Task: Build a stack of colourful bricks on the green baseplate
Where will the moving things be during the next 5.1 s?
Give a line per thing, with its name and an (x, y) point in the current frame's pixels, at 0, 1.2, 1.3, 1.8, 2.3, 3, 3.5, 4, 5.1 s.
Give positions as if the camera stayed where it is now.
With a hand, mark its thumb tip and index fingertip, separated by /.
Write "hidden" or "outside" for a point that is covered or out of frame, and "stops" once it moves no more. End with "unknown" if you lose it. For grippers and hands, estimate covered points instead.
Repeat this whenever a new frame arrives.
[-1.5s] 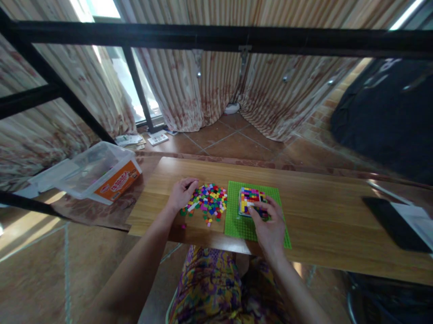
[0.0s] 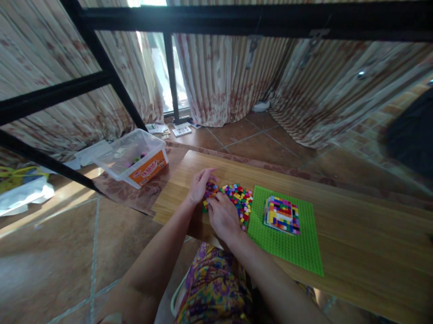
small white brick: hidden hidden hidden (242, 220) (289, 224) (280, 215) (280, 214) (280, 214) hidden
left hand: (209, 169)/(216, 170) (214, 171)/(217, 172) (214, 171)/(217, 173) (214, 171)/(217, 172) (217, 171)/(218, 173) (217, 172)/(218, 172) stops
right hand: (210, 203)/(206, 204) (213, 206)/(211, 208) (213, 206)/(211, 208) (242, 224)/(237, 225) (292, 228)/(287, 224) (283, 217)/(281, 216) (283, 217)/(283, 217) (288, 219)/(287, 217) (227, 212)/(221, 205)

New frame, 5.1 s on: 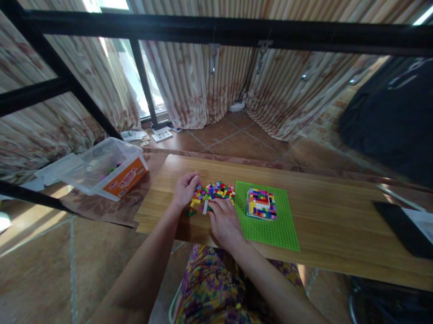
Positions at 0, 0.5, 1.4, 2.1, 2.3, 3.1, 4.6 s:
right hand: (212, 211)/(206, 205) (206, 218)/(201, 207) (234, 217)/(227, 208) (232, 214)/(227, 212) (235, 213)/(226, 213) (266, 208)/(260, 208) (265, 205)/(265, 202)

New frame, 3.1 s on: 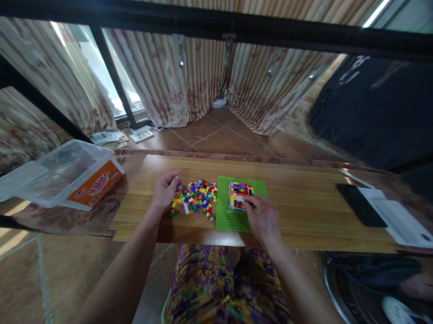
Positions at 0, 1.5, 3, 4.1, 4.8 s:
right hand: (245, 201)/(241, 201) (244, 198)/(245, 195) (217, 190)/(213, 192) (253, 204)/(248, 203) (251, 199)/(249, 198)

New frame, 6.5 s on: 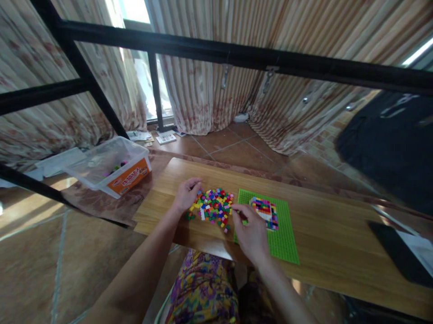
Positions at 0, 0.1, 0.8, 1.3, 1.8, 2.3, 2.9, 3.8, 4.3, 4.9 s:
small white brick: hidden hidden hidden hidden hidden hidden (253, 227) (271, 217) stops
right hand: (235, 210)/(230, 208) (220, 202)/(216, 199) (218, 193)/(214, 194) (211, 195)/(209, 194) (208, 202)/(204, 203) (206, 202)/(203, 202) (251, 227)/(251, 229) (270, 221)/(272, 220) stops

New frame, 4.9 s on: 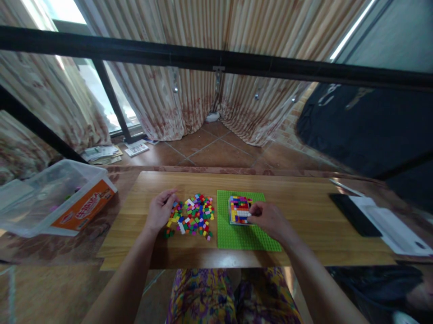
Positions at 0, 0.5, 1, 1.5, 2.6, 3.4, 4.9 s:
right hand: (250, 218)/(251, 218) (251, 218)/(249, 217) (250, 213)/(250, 214) (248, 212)/(251, 213) (183, 238)/(182, 235) (187, 230)/(187, 228) (185, 227)/(184, 227)

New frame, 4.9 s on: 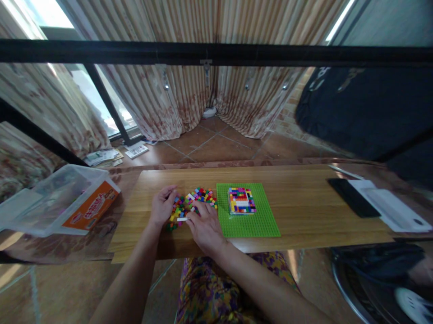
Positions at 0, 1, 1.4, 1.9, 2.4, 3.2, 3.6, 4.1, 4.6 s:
long white brick: (182, 219) (247, 191) (247, 193) (246, 191) (246, 193) stops
right hand: (187, 220)/(187, 220) (251, 194)/(247, 195) (250, 192)/(246, 194) (250, 192)/(246, 191) (249, 192)/(245, 190) (247, 192)/(243, 189) (246, 193)/(242, 189) (244, 194)/(239, 190) (242, 195)/(238, 191)

